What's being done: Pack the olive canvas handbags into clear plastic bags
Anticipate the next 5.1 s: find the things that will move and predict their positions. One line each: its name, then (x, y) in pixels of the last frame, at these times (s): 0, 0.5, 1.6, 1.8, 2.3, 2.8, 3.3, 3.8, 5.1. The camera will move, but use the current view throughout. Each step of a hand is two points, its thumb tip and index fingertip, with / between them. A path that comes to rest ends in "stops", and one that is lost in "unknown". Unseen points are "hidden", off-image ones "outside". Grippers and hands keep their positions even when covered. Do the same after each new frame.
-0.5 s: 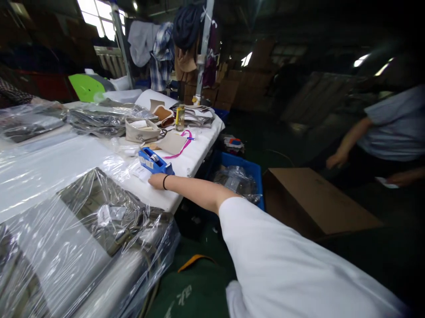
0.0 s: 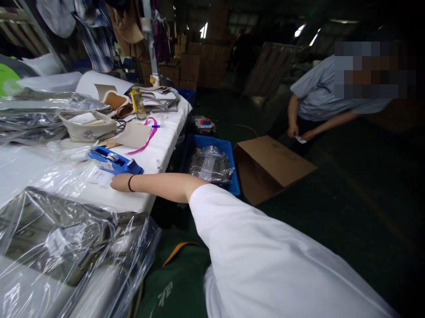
right hand: (116, 187)/(117, 189) (121, 190)/(122, 187) (118, 191)/(122, 190) (119, 190)/(122, 190) (118, 193)/(122, 191) (116, 185)/(117, 186) (119, 181)/(123, 180) (102, 207)/(100, 198) outside

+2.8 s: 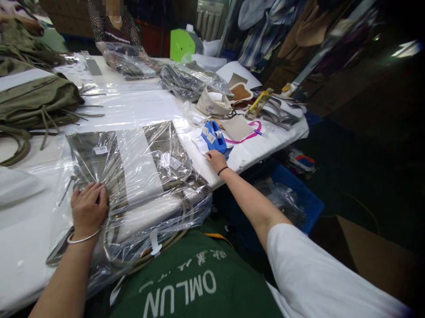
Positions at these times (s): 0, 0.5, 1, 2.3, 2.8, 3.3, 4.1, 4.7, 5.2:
clear plastic bag: (137, 187) (138, 186) (144, 184) hidden (139, 179) (139, 183) (145, 192) (137, 186) (144, 179)
left hand: (106, 192)/(105, 187) (106, 192)/(105, 187) (89, 189)/(92, 184) unknown
right hand: (209, 154)/(207, 154) (218, 153)/(218, 154) (204, 162)/(203, 155) (164, 134)/(149, 137) (181, 156)/(179, 158) (205, 150)/(198, 147) (245, 197)/(244, 182) (176, 166)/(177, 164) (190, 161)/(189, 163)

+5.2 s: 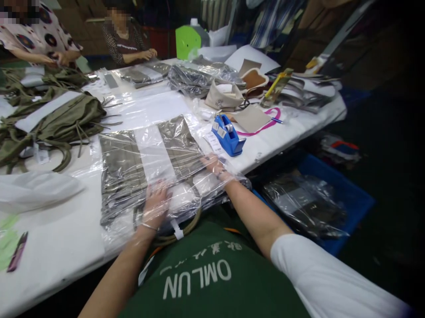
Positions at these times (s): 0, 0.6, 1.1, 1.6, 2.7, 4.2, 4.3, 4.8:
olive canvas handbag with white paper band: (151, 164) (155, 164) (158, 157) (155, 162) (145, 168) (141, 164) (140, 164) (144, 162)
clear plastic bag: (159, 178) (159, 180) (159, 177) (159, 177) (152, 187) (145, 190) (144, 191) (156, 179)
left hand: (169, 194)/(170, 183) (204, 169)/(205, 162) unknown
right hand: (201, 159)/(201, 161) (215, 164)/(212, 165) (204, 165)/(204, 157) (211, 166)/(216, 155) (239, 215)/(230, 209) (227, 152)/(229, 144) (223, 149)/(227, 140) (197, 157)/(198, 149)

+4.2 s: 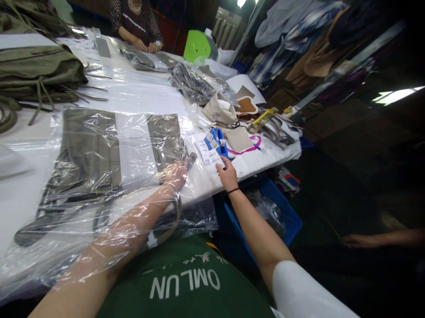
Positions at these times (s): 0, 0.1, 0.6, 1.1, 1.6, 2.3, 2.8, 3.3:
olive canvas handbag with white paper band: (123, 155) (122, 155) (130, 153) (127, 160) (132, 156) (136, 153) (138, 152) (140, 155)
clear plastic bag: (120, 185) (118, 186) (138, 175) (129, 188) (129, 181) (119, 183) (139, 176) (143, 178)
left hand: (181, 170)/(187, 160) (182, 169)/(186, 159) (175, 187)/(178, 176) (32, 314)/outside outside (19, 286)/(14, 269) (49, 286)/(46, 269) (34, 313)/(43, 283)
right hand: (218, 164)/(220, 157) (214, 159)/(219, 152) (190, 162)/(191, 154) (88, 250)/(63, 235) (51, 210)/(47, 207) unknown

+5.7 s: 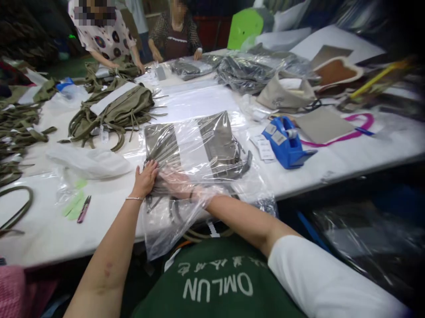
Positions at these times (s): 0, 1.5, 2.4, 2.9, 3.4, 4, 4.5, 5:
olive canvas handbag with white paper band: (193, 150) (185, 145) (187, 147) (187, 147) (187, 147) (185, 150) (185, 145) (186, 146)
clear plastic bag: (199, 175) (189, 161) (194, 169) (194, 167) (196, 171) (193, 175) (187, 172) (189, 165)
left hand: (156, 170)/(158, 163) (174, 177)/(173, 165) (141, 233)/(147, 216) (137, 247)/(139, 243) (141, 262)/(135, 271) (230, 207)/(233, 192) (156, 242)/(152, 228) (156, 228)/(157, 217)
right hand: (169, 189)/(166, 176) (213, 167)/(212, 156) (209, 212)/(195, 207) (249, 205)/(243, 193) (286, 214)/(279, 200) (279, 194)/(276, 201) (180, 183)/(182, 172) (170, 196)/(173, 177)

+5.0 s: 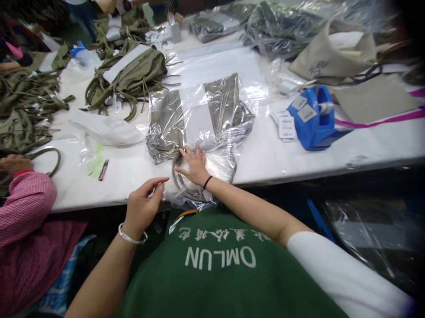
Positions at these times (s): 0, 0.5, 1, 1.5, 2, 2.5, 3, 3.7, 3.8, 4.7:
olive canvas handbag with white paper band: (197, 119) (196, 117) (194, 118) (194, 118) (187, 125) (187, 123) (192, 120) stops
piece of clear tape: hidden hidden hidden hidden (351, 126) (348, 141) (343, 146) (207, 145) (210, 145) (206, 147)
left hand: (163, 187)/(164, 179) (207, 140)/(204, 138) (201, 146)/(197, 149) (204, 145)/(195, 148) (204, 146)/(196, 150) (204, 146)/(195, 150) (205, 147)/(197, 150) stops
right hand: (177, 165)/(181, 149) (193, 156)/(187, 160) (200, 146)/(193, 150) (201, 184)/(202, 186) (361, 113)/(347, 122) (358, 135)/(345, 140) (350, 144)/(372, 132) (206, 149)/(208, 131) (211, 147)/(215, 129) (208, 145)/(218, 146)

